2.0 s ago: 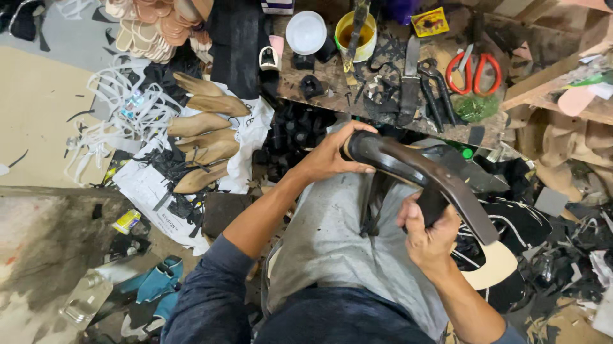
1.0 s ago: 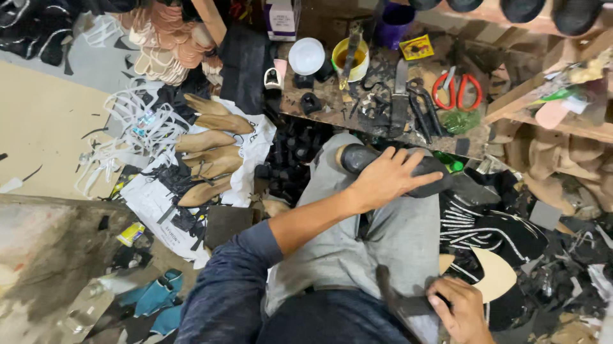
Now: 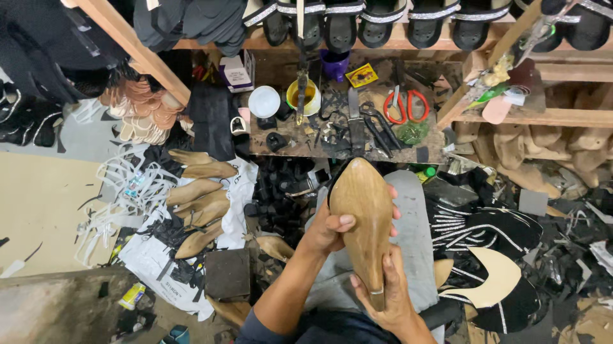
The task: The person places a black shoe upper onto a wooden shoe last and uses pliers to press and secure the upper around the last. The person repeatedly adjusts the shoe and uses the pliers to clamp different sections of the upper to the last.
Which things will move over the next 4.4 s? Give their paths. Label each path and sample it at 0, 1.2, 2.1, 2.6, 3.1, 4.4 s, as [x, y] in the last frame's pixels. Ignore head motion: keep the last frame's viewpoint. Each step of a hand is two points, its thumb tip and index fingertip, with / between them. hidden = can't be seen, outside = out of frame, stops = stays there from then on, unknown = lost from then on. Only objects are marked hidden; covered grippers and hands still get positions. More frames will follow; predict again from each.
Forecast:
wooden shoe last with black insole: [365, 225] [357, 259] [355, 186] [355, 190] [346, 194] [351, 201]
black shoe upper with rhinestone strap: [503, 229] [503, 229] [503, 229] [503, 229] [503, 229] [547, 230]
left hand: [351, 219]/[381, 179] [353, 238]/[375, 235] [306, 181]/[312, 179] [339, 186]/[344, 168] [335, 194]/[345, 174] [365, 205]/[362, 183]
right hand: [355, 277]/[388, 256] [390, 227]/[390, 197] [390, 173]/[393, 189] [393, 175]/[398, 191] [461, 207]/[452, 205] [535, 233]/[557, 224]

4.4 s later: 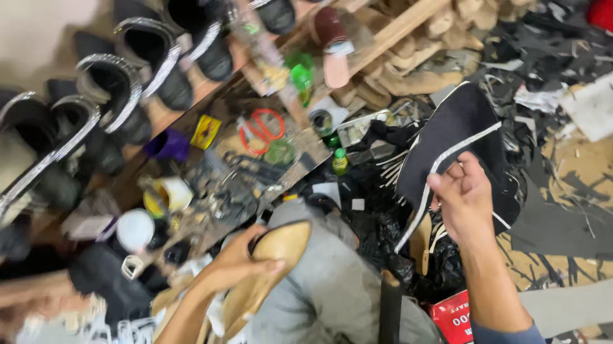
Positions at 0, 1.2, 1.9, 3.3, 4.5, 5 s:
wooden shoe last with black insole: [265, 272] [306, 332] [298, 343] outside outside outside
black shoe upper with rhinestone strap: [455, 143] [335, 202] [273, 211] [313, 296] [309, 293] [313, 296]
left hand: [280, 266]/[271, 235] [283, 320]/[273, 307] [252, 292]/[261, 278] outside outside outside
right hand: [432, 180]/[443, 157] [309, 285]/[309, 246] [236, 320]/[236, 274] [350, 317]/[353, 320] [332, 319]/[334, 321] [335, 327]/[332, 328]

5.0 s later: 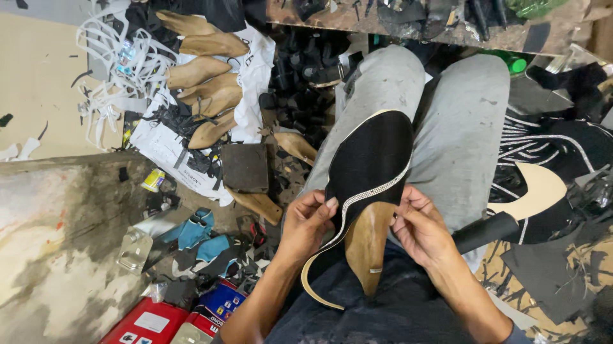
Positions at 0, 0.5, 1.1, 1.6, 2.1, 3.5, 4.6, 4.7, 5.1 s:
wooden shoe last with black insole: [370, 225] [370, 219] [374, 256] [371, 224] [370, 218] stops
black shoe upper with rhinestone strap: [372, 162] [370, 163] [380, 207] [376, 166] [374, 158] stops
left hand: [331, 203]/[330, 206] [330, 202]/[330, 206] [340, 231]/[327, 234] [330, 201]/[328, 213] [326, 196]/[328, 207] [331, 194]/[330, 206] [341, 199]/[343, 204] [341, 198]/[342, 202] [337, 198]/[337, 202]
right hand: [399, 202]/[395, 201] [402, 198]/[403, 198] [418, 234]/[416, 228] [409, 202]/[405, 200] [409, 198]/[407, 207] [403, 200]/[403, 201] [408, 199]/[403, 199] stops

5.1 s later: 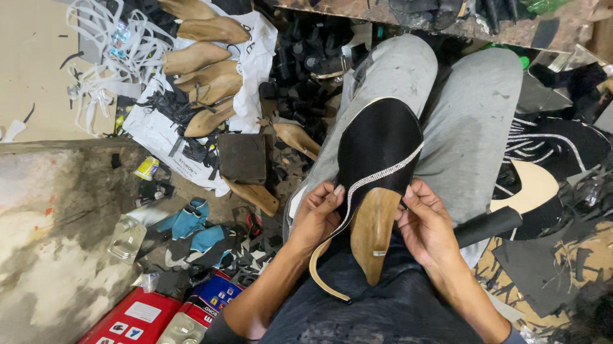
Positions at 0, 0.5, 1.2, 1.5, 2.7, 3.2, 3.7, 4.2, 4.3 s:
wooden shoe last with black insole: [374, 208] [372, 209] [373, 231] [371, 215] [337, 223] [320, 233] [319, 241] [330, 246] [331, 246]
black shoe upper with rhinestone strap: [379, 150] [376, 152] [382, 173] [377, 154] [339, 165] [324, 172] [320, 181] [324, 190] [325, 190]
left hand: [337, 190]/[337, 194] [333, 189]/[335, 195] [335, 201]/[331, 206] [331, 190]/[331, 200] [327, 207]/[337, 192] [312, 210]/[328, 208] [317, 210]/[330, 208] [336, 203]/[348, 203] [337, 205]/[349, 205]
right hand: [409, 191]/[405, 192] [407, 192]/[407, 196] [418, 207]/[405, 192] [410, 193]/[402, 195] [385, 202]/[384, 205] [376, 210]/[373, 209] [372, 217]/[368, 214] [376, 223]/[357, 181] [378, 225]/[344, 180]

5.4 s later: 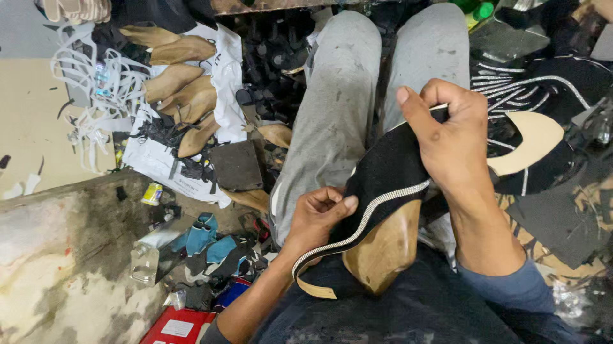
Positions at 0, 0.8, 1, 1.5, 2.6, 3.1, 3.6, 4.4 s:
wooden shoe last with black insole: [388, 234] [425, 240] [428, 240] [431, 239] [372, 214] [357, 203] [356, 208] [372, 204]
black shoe upper with rhinestone strap: [388, 177] [421, 189] [422, 192] [425, 189] [369, 156] [356, 138] [356, 144] [344, 141]
left hand: [352, 199]/[348, 205] [373, 220]/[375, 220] [376, 220]/[378, 221] [378, 223]/[377, 225] [333, 159]/[380, 140] [312, 153]/[380, 150] [301, 145]/[363, 140] [326, 134]/[381, 123]
right hand: [402, 92]/[421, 122] [471, 97]/[472, 132] [478, 100]/[480, 134] [478, 101]/[478, 135] [361, 72]/[384, 96] [362, 91]/[368, 83] [359, 89]/[363, 90] [354, 50]/[349, 50]

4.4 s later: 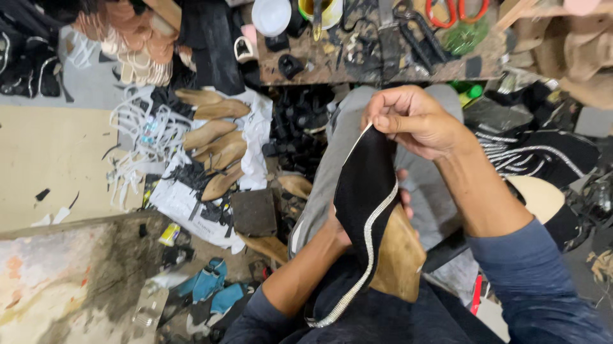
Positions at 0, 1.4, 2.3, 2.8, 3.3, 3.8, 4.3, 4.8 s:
wooden shoe last with black insole: [391, 244] [347, 112] [318, 72] [318, 72] [343, 78] [370, 111] [386, 128] [345, 99]
black shoe upper with rhinestone strap: [366, 186] [340, 68] [288, 15] [284, 13] [337, 33] [368, 97] [381, 114] [337, 86]
black metal pliers: [418, 36] [418, 36] [410, 25] [422, 5] [470, 58] [448, 133] [481, 152] [374, 115]
left hand: [351, 180]/[397, 174] [357, 98]/[351, 76] [295, 34]/[290, 22] [288, 33]/[284, 20] [349, 64]/[335, 30] [387, 110]/[391, 69] [401, 124]/[406, 84] [359, 90]/[352, 44]
right hand: [376, 117]/[372, 117] [371, 132]/[369, 86] [404, 50]/[414, 28] [410, 2]/outside [440, 69]/[457, 60] [440, 153]/[427, 147] [456, 161]/[476, 166] [360, 131]/[373, 117]

